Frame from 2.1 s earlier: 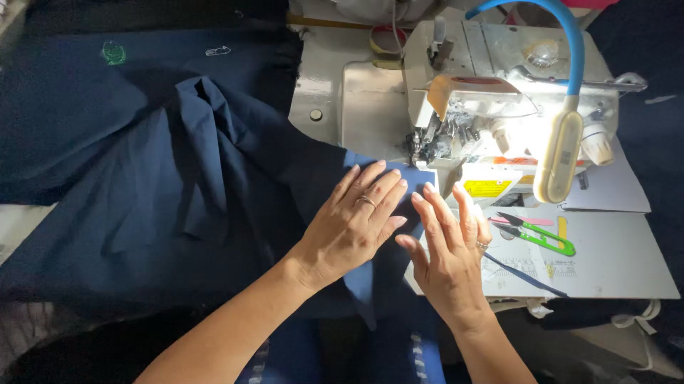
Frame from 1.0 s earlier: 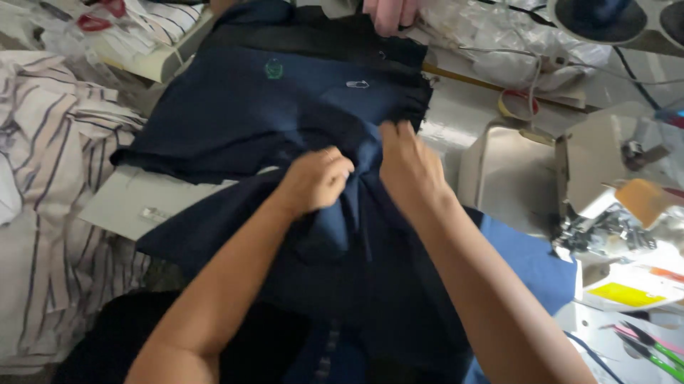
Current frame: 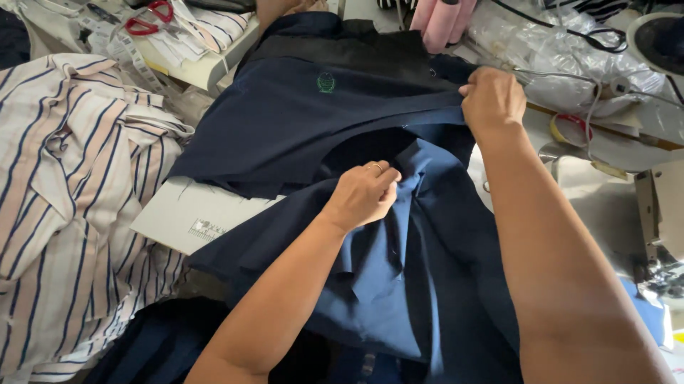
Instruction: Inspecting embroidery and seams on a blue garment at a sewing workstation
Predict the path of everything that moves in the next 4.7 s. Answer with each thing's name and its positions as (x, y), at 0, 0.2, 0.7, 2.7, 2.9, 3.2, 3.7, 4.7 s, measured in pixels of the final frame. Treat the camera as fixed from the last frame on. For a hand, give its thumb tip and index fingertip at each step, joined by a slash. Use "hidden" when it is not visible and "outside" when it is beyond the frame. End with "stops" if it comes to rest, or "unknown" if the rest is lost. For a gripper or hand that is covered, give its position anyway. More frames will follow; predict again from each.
plain navy garment panel: (395, 261) (398, 261) (403, 265) outside outside outside outside hidden
navy panel with green and white embroidery: (315, 119) (317, 118) (314, 123) (352, 257) (367, 332) (402, 252) (406, 265) (413, 249)
right hand: (474, 93)/(464, 89) (476, 94)/(469, 86) (435, 121)/(444, 114) outside outside (637, 343)/(627, 344) (633, 382)/(633, 365) (606, 367)/(618, 360)

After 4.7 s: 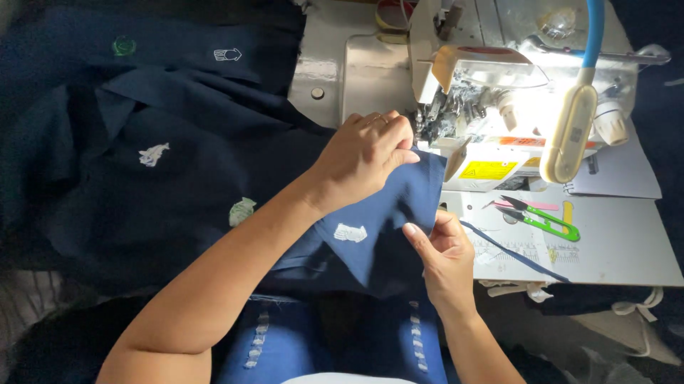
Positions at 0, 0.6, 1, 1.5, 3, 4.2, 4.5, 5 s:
navy panel with green and white embroidery: (224, 176) (234, 176) (241, 172) (241, 172) (234, 177) (243, 180) stops
left hand: (416, 157)/(401, 148) (436, 166)/(437, 145) (439, 166)/(439, 150) (430, 167)/(433, 151) (428, 171)/(426, 155) (419, 177)/(425, 152) (419, 180)/(420, 156) (423, 174)/(419, 148)
right hand: (408, 224)/(419, 215) (421, 211)/(431, 191) (423, 211)/(433, 196) (424, 208)/(425, 200) (419, 214)/(436, 168) (427, 195)/(451, 162) (426, 198)/(452, 168) (430, 190)/(456, 166)

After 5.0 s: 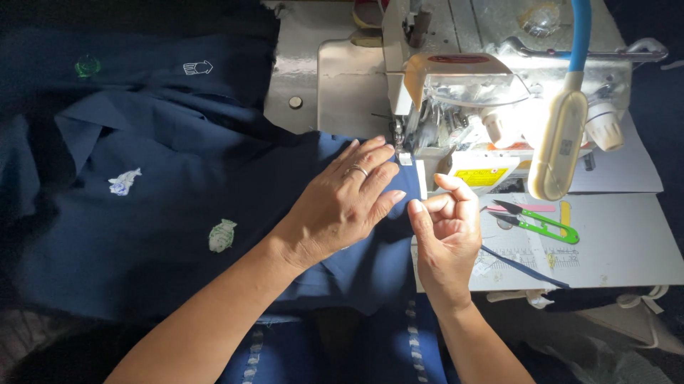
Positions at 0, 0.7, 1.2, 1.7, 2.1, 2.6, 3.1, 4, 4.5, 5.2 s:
navy panel with green and white embroidery: (214, 208) (221, 221) (216, 226) (214, 232) (216, 231) (218, 234) (217, 236) (219, 235) (217, 240) (214, 252)
left hand: (403, 193)/(398, 164) (388, 309)/(393, 291) (386, 306)/(381, 308) (376, 313)/(376, 308) (372, 343)/(386, 335) (377, 359)/(391, 352) (381, 364)/(398, 351) (384, 360)/(396, 350) (382, 353)/(401, 344) outside/(418, 309)
right hand: (415, 204)/(441, 177) (426, 286)/(415, 266) (426, 286)/(411, 269) (408, 295)/(409, 267) (396, 306)/(396, 289) (406, 339)/(404, 321) (408, 354)/(404, 333) (412, 356)/(405, 327) (408, 347)/(412, 346) (415, 377)/(408, 370)

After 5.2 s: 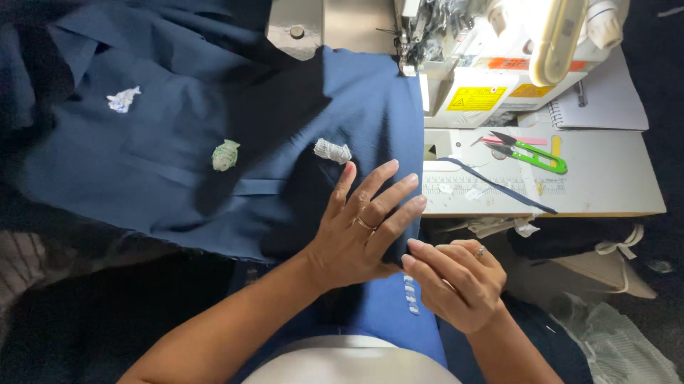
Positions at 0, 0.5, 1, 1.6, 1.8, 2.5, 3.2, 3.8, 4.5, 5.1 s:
plain navy garment panel: hidden hidden hidden hidden hidden hidden hidden hidden (313, 217) (286, 212)
navy panel with green and white embroidery: (224, 139) (229, 139) (228, 137) (225, 137) (227, 138) (227, 132) (222, 122) (229, 108) (217, 115) (226, 83)
left hand: (411, 265)/(418, 202) (379, 210)/(393, 198) (375, 218)/(391, 201) (379, 218)/(395, 204) (379, 208)/(397, 195) (383, 157)/(401, 143) (379, 122)/(403, 116) (383, 96)/(403, 85) (382, 65)/(389, 57) (232, 96)/(223, 94)
right hand: (413, 263)/(406, 258) (416, 266)/(406, 258) (415, 267)/(399, 257) (403, 255)/(395, 251) (406, 246)/(397, 243) (416, 196)/(404, 192) (433, 127)/(414, 128) (424, 91)/(418, 84) (364, 203)/(370, 188) (420, 182)/(419, 169)

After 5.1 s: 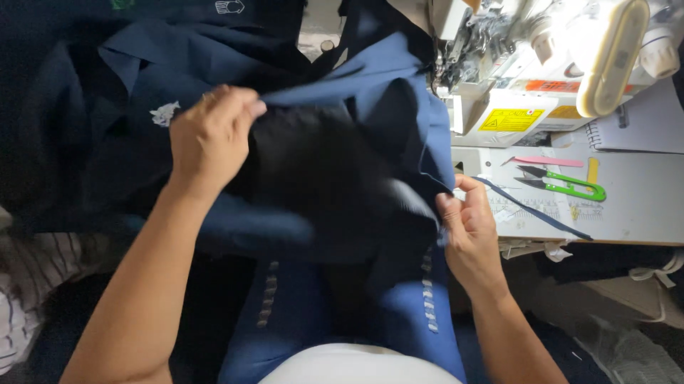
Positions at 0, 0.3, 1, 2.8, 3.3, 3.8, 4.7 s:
plain navy garment panel: (310, 219) (319, 200) (329, 193) (307, 182) stops
navy panel with green and white embroidery: (256, 91) (267, 80) (291, 54) hidden (337, 68) stops
navy panel with yellow and orange embroidery: (545, 347) (545, 347) (545, 347) (545, 347) (545, 347) (545, 347) outside
left hand: (265, 106)/(257, 104) (296, 134)/(263, 73) (180, 54)/outside (136, 329)/(132, 335) (174, 297)/(171, 289) (349, 291)/(350, 286) (454, 340)/(471, 323)
right hand: (448, 196)/(447, 182) (486, 206)/(481, 193) (513, 200)/(512, 204) unknown

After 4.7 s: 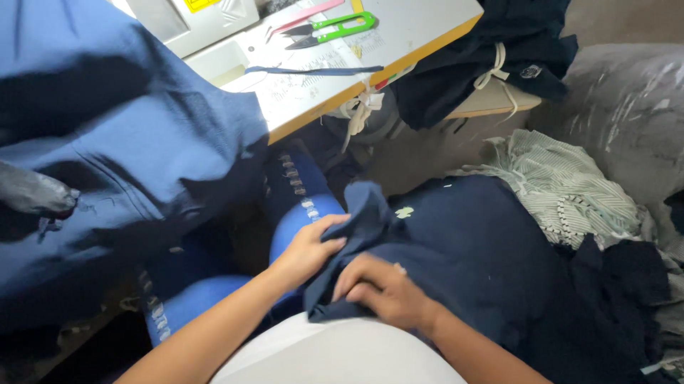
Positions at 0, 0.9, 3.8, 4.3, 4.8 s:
navy panel with yellow and orange embroidery: (460, 256) (266, 293) outside outside outside
left hand: (342, 244)/(350, 219) (234, 270)/(213, 281) unknown
right hand: (346, 289)/(345, 293) (247, 263)/(210, 254) outside outside (199, 95)/(195, 104)

